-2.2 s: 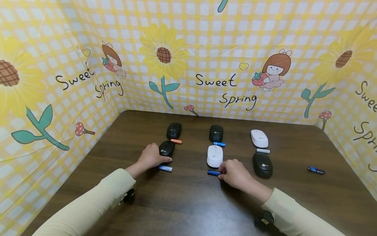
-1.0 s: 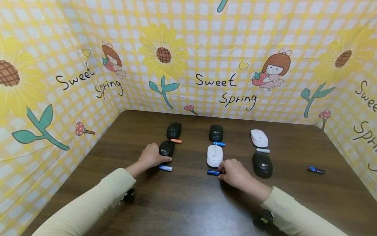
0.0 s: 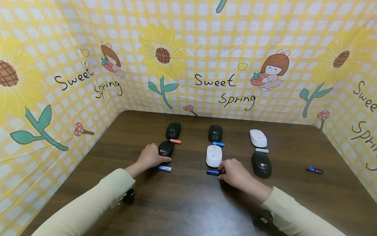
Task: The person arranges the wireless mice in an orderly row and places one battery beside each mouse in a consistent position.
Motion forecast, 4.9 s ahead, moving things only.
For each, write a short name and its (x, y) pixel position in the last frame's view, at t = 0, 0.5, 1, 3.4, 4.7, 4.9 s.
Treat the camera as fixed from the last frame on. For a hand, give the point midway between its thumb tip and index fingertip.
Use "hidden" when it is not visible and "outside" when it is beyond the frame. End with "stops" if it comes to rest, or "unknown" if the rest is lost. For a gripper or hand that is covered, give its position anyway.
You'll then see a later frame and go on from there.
right hand: (212, 174) (218, 168) (238, 156) unknown

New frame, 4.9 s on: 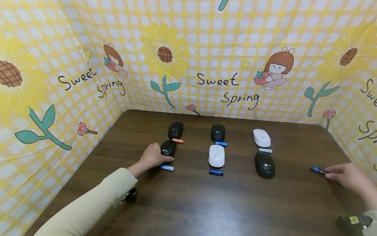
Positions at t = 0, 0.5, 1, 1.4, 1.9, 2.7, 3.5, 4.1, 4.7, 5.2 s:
blue and black battery: (319, 170) (312, 166) (298, 165) (289, 169) (278, 176) (271, 180) stops
right hand: (317, 170) (308, 167) (295, 168) (286, 171) (274, 177) (268, 181) (268, 181) (268, 181) (269, 180) (275, 176)

